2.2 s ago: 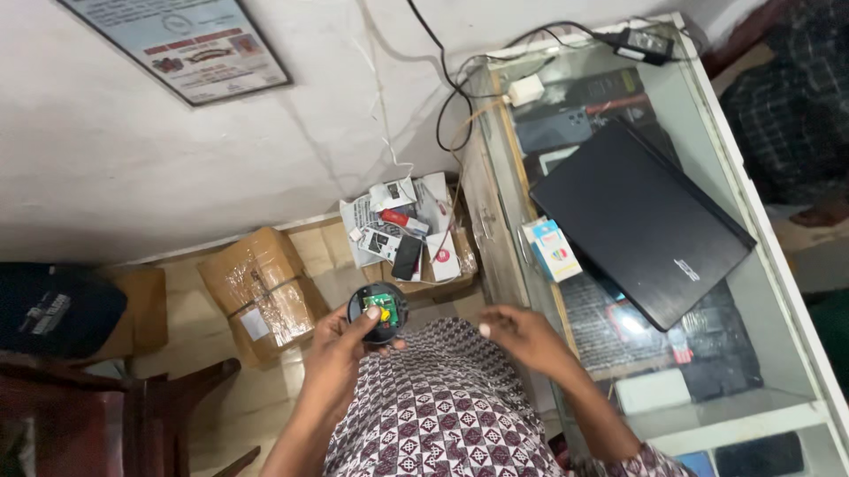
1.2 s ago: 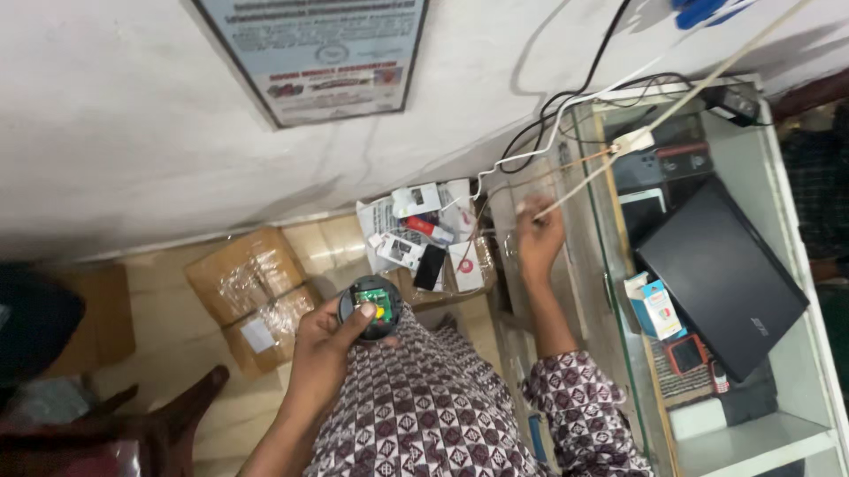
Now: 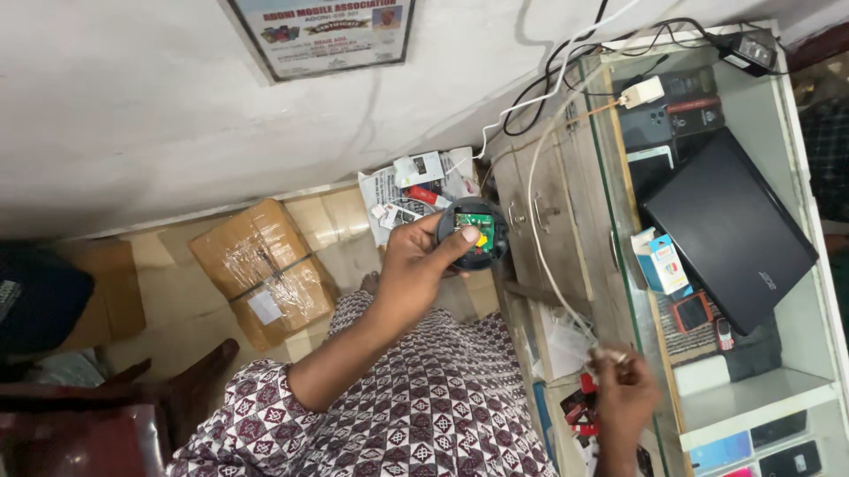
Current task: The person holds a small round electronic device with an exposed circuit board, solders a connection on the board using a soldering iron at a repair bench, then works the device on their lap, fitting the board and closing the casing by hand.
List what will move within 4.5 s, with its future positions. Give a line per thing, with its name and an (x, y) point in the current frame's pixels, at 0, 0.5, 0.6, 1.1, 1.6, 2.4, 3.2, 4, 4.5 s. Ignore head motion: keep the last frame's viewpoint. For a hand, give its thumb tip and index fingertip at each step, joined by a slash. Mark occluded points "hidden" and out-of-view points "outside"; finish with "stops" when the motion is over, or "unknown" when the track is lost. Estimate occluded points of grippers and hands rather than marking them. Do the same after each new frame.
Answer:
round black device with circuit board: (472, 233) (524, 331) (535, 349) (570, 351) (585, 357) (577, 381) (581, 392) (589, 396) (597, 403)
white charging cable: (532, 199) (533, 228) (548, 237) (594, 263) (636, 272) (633, 310) (635, 314) (629, 302) (628, 294)
left hand: (472, 234)/(482, 229) (525, 333)/(531, 311) (538, 358)/(542, 330) (572, 355)/(581, 335) (586, 365)/(591, 343) (582, 388)/(588, 367) (586, 399)/(592, 380) (593, 401)/(595, 388) (599, 408)/(604, 392)
right hand: (601, 349)/(604, 341) (575, 378)/(587, 362) (573, 388)/(587, 369) (622, 406)/(640, 396) (618, 408)/(635, 410) (614, 436)/(630, 447) (625, 452)/(637, 455) (635, 460)/(643, 456) (630, 461)/(646, 467)

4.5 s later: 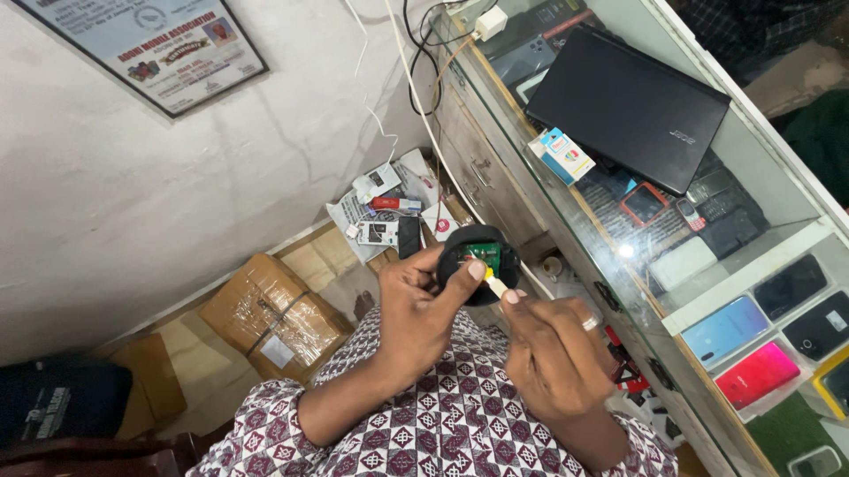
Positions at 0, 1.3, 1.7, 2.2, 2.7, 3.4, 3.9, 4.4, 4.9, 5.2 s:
round black device with circuit board: (479, 264) (480, 278) (474, 275) (481, 278) (496, 282) (507, 294) (518, 296) (574, 325) (592, 311) (596, 309)
white charging cable: (432, 138) (443, 151) (436, 148) (427, 142) (426, 136) (425, 148) (424, 144) (404, 147) (409, 154) (402, 149)
left hand: (476, 265)/(489, 255) (480, 277)/(493, 269) (474, 275)/(488, 271) (480, 277)/(492, 271) (493, 285)/(504, 272) (501, 311)/(507, 272) (506, 322)/(513, 273) (547, 360)/(575, 288) (572, 354)/(593, 276) (572, 353)/(598, 271)
right hand: (517, 302)/(513, 291) (522, 305)/(525, 304) (511, 302)/(513, 301) (517, 307)/(523, 304) (529, 313)/(532, 301) (514, 314)/(536, 303) (523, 307)/(540, 299) (568, 330)/(582, 284) (612, 328)/(580, 266) (594, 332)/(590, 268)

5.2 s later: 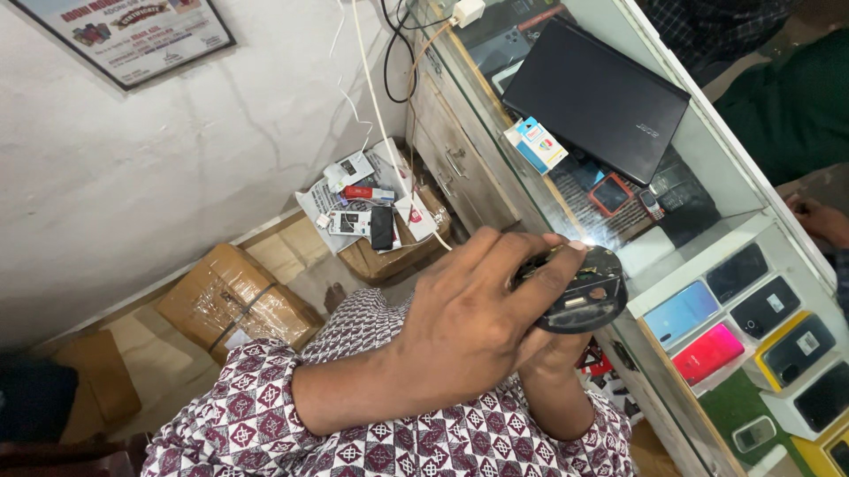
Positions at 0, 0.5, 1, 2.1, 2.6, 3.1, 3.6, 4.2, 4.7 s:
round black device with circuit board: (573, 288) (515, 266) (491, 270) (491, 269) (483, 262) (483, 257) (472, 264) (492, 316) (498, 344)
white charging cable: (382, 130) (421, 119) (421, 114) (458, 131) (430, 130) (411, 122) (421, 114) (410, 139) (381, 143)
left hand: (552, 327)/(579, 246) (515, 287)/(518, 241) (492, 283)/(491, 269) (478, 283)/(495, 274) (482, 270)/(491, 265) (482, 261)/(493, 251) (460, 259)/(485, 256) (467, 304)/(498, 311) (471, 322)/(507, 336)
right hand: (569, 311)/(564, 251) (526, 286)/(539, 273) (504, 294)/(524, 277) (511, 292)/(526, 276) (502, 282)/(516, 266) (501, 272)/(516, 253) (529, 281)/(540, 264) (505, 264)/(499, 251) (477, 269)/(472, 258)

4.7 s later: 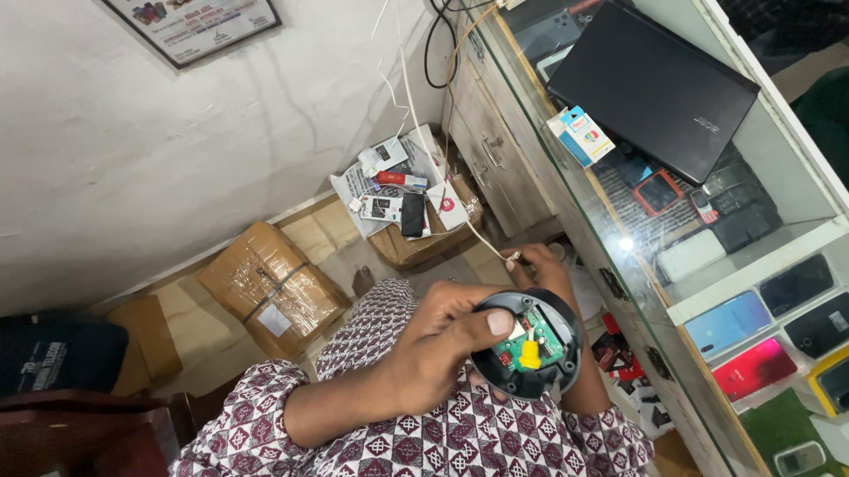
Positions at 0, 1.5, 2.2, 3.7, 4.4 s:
round black device with circuit board: (527, 343) (504, 306) (520, 309) (482, 387) (616, 348)
white charging cable: (418, 129) (393, 10) stops
left hand: (500, 318)/(537, 335) (513, 302)/(510, 299) (515, 312)/(517, 298) (454, 386)/(462, 369) (595, 353)/(586, 345)
right hand: (508, 263)/(504, 251) (525, 329)/(533, 284) (533, 306)/(540, 289) (504, 391)/(506, 380) (633, 356)/(637, 334)

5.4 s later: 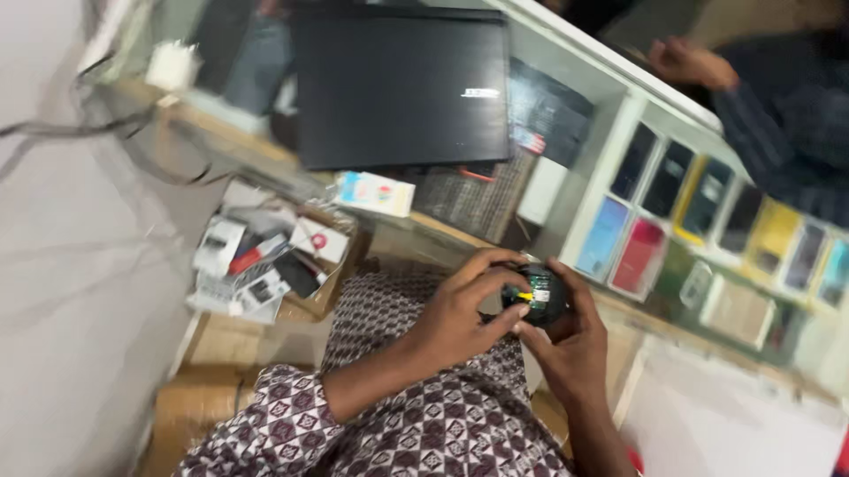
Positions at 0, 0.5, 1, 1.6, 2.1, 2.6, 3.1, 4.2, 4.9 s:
round black device with circuit board: (536, 293) outside outside outside outside outside outside outside outside
left hand: (524, 311)/(523, 287) outside outside outside outside outside outside outside outside
right hand: (515, 327)/(554, 267) outside outside outside outside outside outside outside outside

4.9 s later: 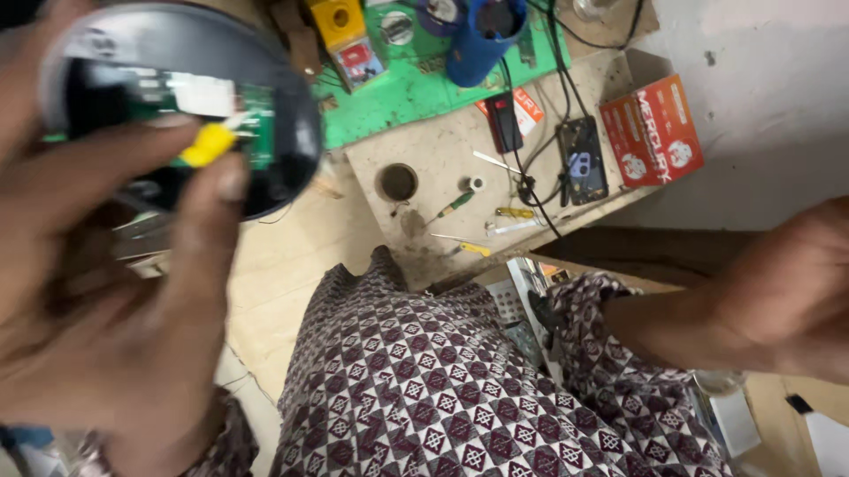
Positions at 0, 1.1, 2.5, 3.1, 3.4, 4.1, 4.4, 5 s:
round black device with circuit board: (183, 113) (316, 115) (313, 115) (316, 111) (315, 112) (324, 111) stops
blue and yellow soldering iron: hidden (527, 222) (485, 270) (483, 265) (489, 267) (498, 277) (499, 272) (504, 278)
left hand: (251, 156)/(190, 126) (323, 151)/(291, 126) (322, 148)/(278, 124) (327, 145)/(281, 123) (327, 149)/(278, 123) (334, 148)/(285, 126) (333, 146)/(284, 124) (325, 139)/(275, 111)
right hand: outside/(829, 265) (504, 203)/(483, 195) (453, 215)/(474, 189) (454, 212)/(478, 180) (458, 212)/(479, 177) (459, 212)/(482, 182) (463, 210)/(485, 180) (470, 212)/(492, 187)

